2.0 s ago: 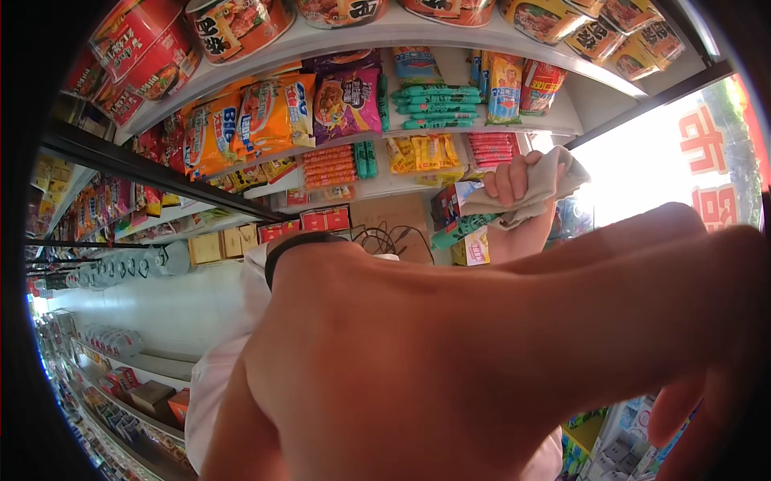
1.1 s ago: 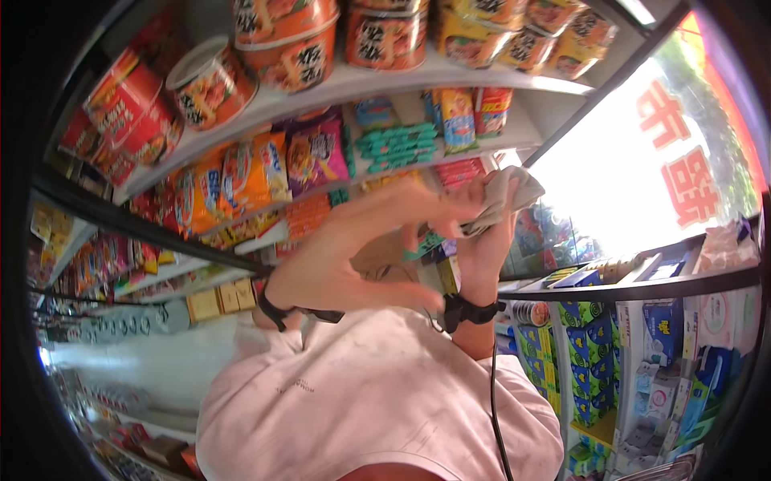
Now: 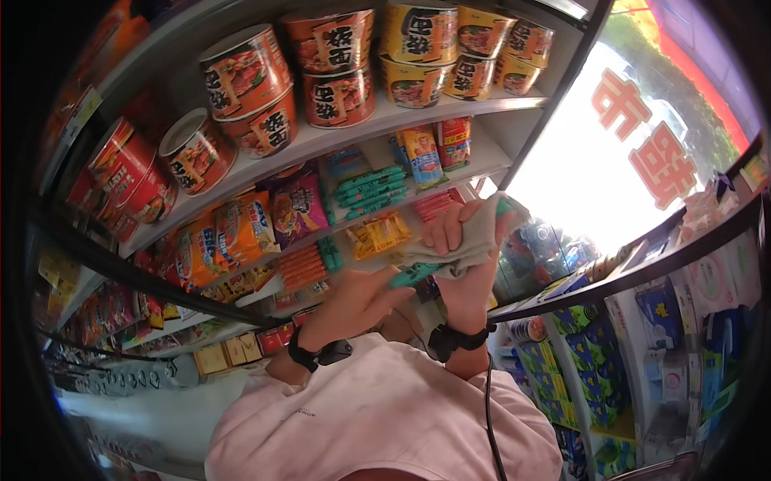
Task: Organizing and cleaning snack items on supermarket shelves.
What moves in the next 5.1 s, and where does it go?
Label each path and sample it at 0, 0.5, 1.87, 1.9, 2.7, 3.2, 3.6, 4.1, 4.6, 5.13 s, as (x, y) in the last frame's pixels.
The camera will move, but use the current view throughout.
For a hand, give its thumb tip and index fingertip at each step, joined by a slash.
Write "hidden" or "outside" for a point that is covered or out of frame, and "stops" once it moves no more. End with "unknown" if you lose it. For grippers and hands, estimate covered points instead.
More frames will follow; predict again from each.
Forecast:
beige cleaning cloth: (477, 236) (385, 274) (407, 229) (410, 231) (377, 256) (361, 258) (374, 258) (400, 259) (378, 265) (340, 278)
green sausage stick: (429, 266) (359, 247) (408, 233) (411, 231) (344, 227) (338, 226) (333, 204) stops
left hand: (405, 293)/(401, 284) (373, 253)/(370, 227) (386, 272)/(375, 234) (384, 270)/(372, 233) (325, 204)/(323, 195) (348, 230)/(334, 210) (334, 198)/(328, 183) (334, 194)/(328, 181) (342, 279)/(336, 284) (290, 256)/(281, 255)
right hand: (502, 213)/(465, 222) (373, 279)/(381, 266) (408, 229)/(407, 212) (410, 231)/(412, 211) (368, 255)/(369, 252) (350, 254)/(356, 259) (373, 249)/(375, 260) (399, 248)/(399, 262) (380, 252)/(374, 257) (340, 270)/(336, 270)

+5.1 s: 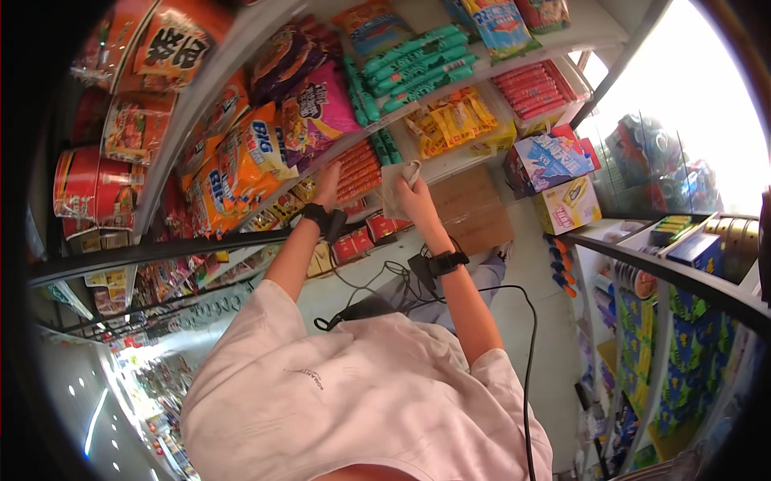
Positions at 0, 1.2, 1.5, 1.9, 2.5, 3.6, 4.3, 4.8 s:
beige cleaning cloth: (399, 186) (408, 209) (409, 211) (417, 203) (363, 171) (393, 193) (570, 305) (441, 340)
green sausage stick: hidden (338, 134) (347, 126) (344, 144) (355, 174) (396, 209) (595, 199) (403, 280)
left hand: (340, 162)/(332, 161) (349, 114)/(333, 105) (362, 137)/(348, 120) (349, 158)/(337, 131) (351, 181)/(346, 164) (350, 234)/(365, 230) (492, 340)/(502, 318) (399, 334)/(393, 290)
right hand: (397, 177)/(395, 175) (410, 204)/(407, 201) (412, 207)/(408, 204) (420, 197)/(415, 194) (371, 176)/(358, 155) (407, 148)/(386, 176) (573, 292)/(550, 295) (461, 351)/(457, 329)

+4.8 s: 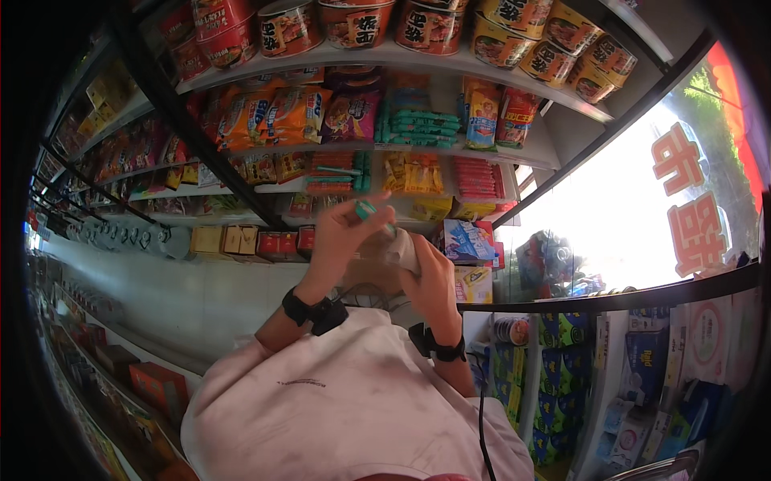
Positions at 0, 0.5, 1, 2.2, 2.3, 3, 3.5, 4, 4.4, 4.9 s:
beige cleaning cloth: (393, 250) (352, 236) (333, 202) (394, 215) (391, 203) (398, 146) (399, 152) (386, 200) (350, 181) (364, 194)
green sausage stick: (375, 219) (346, 198) hidden (367, 184) (363, 171) (392, 129) (392, 131) (392, 131) hidden hidden
left hand: (388, 215)/(390, 199) (320, 161)/(343, 154) (323, 176)/(334, 169) (354, 142)/(354, 145) (374, 156)/(357, 141) (389, 128)/(385, 121) (376, 157)/(371, 162) (352, 189)/(349, 196) (326, 186)/(326, 179) (320, 188)/(317, 185)
right hand: (400, 265)/(407, 242) (357, 219)/(345, 246) (326, 190)/(327, 192) (391, 205)/(390, 202) (388, 199)/(387, 194) (389, 145)/(390, 150) (387, 152)/(394, 155) (381, 189)/(381, 196) (344, 190)/(350, 179) (357, 196)/(362, 192)

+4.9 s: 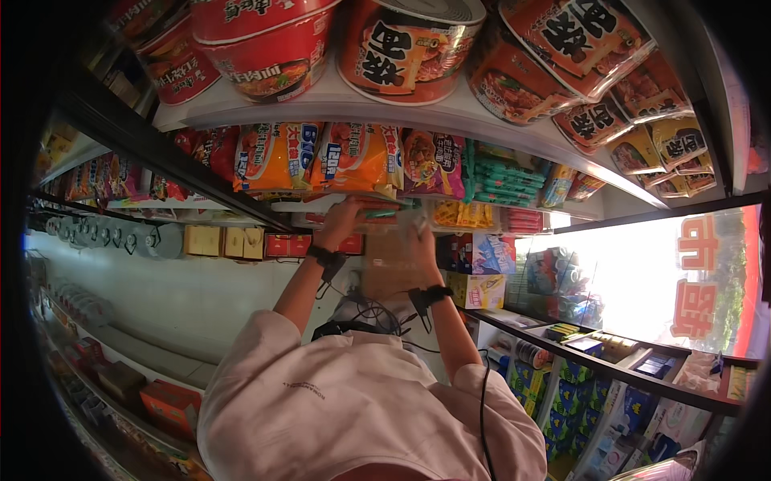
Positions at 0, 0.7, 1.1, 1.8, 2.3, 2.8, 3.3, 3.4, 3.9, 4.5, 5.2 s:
beige cleaning cloth: (413, 225) (454, 315) (472, 371) (528, 388) (550, 393) (441, 356) (460, 346) (470, 350) (544, 266) (544, 206) (462, 240)
green sausage stick: (385, 214) (446, 298) (482, 362) (494, 402) (500, 397) (444, 329) (443, 306) (453, 303) (503, 244) (491, 179) (481, 180)
left hand: (362, 215)/(359, 211) (450, 266)/(444, 259) (488, 353)/(482, 341) (474, 402)/(480, 388) (471, 397)/(477, 388) (449, 344)/(458, 331) (439, 287)/(447, 284) (448, 282)/(459, 274) (503, 247)/(488, 248) (476, 182)/(475, 171) (420, 239)/(417, 241)
right hand: (407, 228)/(410, 220) (449, 317)/(442, 321) (465, 374)/(462, 363) (558, 381)/(538, 385) (564, 388)/(547, 387) (442, 353)/(446, 339) (458, 342)/(449, 338) (477, 340)/(461, 346) (544, 258)/(541, 253) (538, 203)/(548, 196) (463, 233)/(463, 226)

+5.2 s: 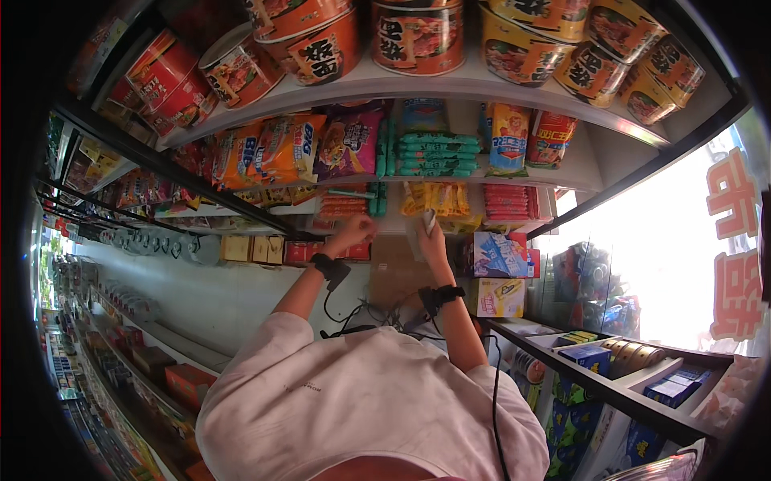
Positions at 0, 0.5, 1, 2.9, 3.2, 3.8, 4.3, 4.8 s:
beige cleaning cloth: (423, 228) (379, 199) (394, 208) (339, 224) (334, 232) (336, 232) (376, 250) (455, 239)
green sausage stick: (351, 194) (354, 203) (357, 212) (321, 184) (314, 182) (336, 192) (403, 248) (424, 211)
left hand: (377, 229)/(376, 232) (348, 206)/(349, 197) (345, 215)/(348, 209) (290, 210)/(290, 180) (270, 179)/(283, 152) (306, 195)/(306, 179) (341, 265)/(362, 234) (384, 208)/(394, 195)
right hand: (420, 220)/(426, 215) (371, 207)/(375, 192) (383, 217)/(392, 201) (331, 239)/(329, 198) (313, 236)/(321, 229) (313, 237)/(329, 228) (403, 234)/(391, 219) (461, 216)/(452, 223)

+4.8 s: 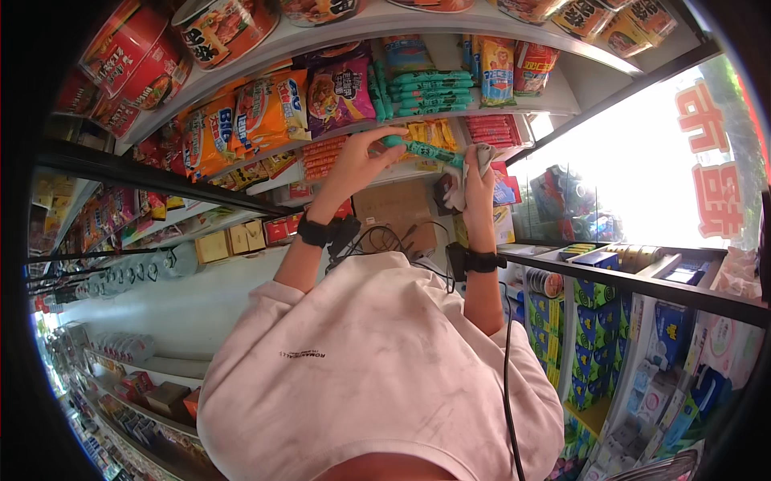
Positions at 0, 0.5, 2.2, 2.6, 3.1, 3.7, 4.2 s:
beige cleaning cloth: (470, 172) (478, 111) (355, 167) (365, 163) (391, 181) (461, 146) (403, 128)
green sausage stick: (425, 152) (422, 98) (424, 106) hidden hidden hidden hidden
green sausage stick: hidden hidden (351, 154) (355, 151) (375, 181) (414, 162) (414, 102)
left hand: (403, 150)/(408, 137) (416, 102)/(410, 97) (346, 162)/(352, 166) (361, 154)/(363, 161) (357, 188)/(352, 196) (398, 170)/(411, 182) (375, 181)/(369, 160)
right hand: (473, 148)/(462, 157) (478, 97)/(477, 92) (350, 170)/(351, 157) (362, 166)/(364, 162) (404, 164)/(392, 166) (486, 123)/(458, 126) (411, 114)/(392, 118)

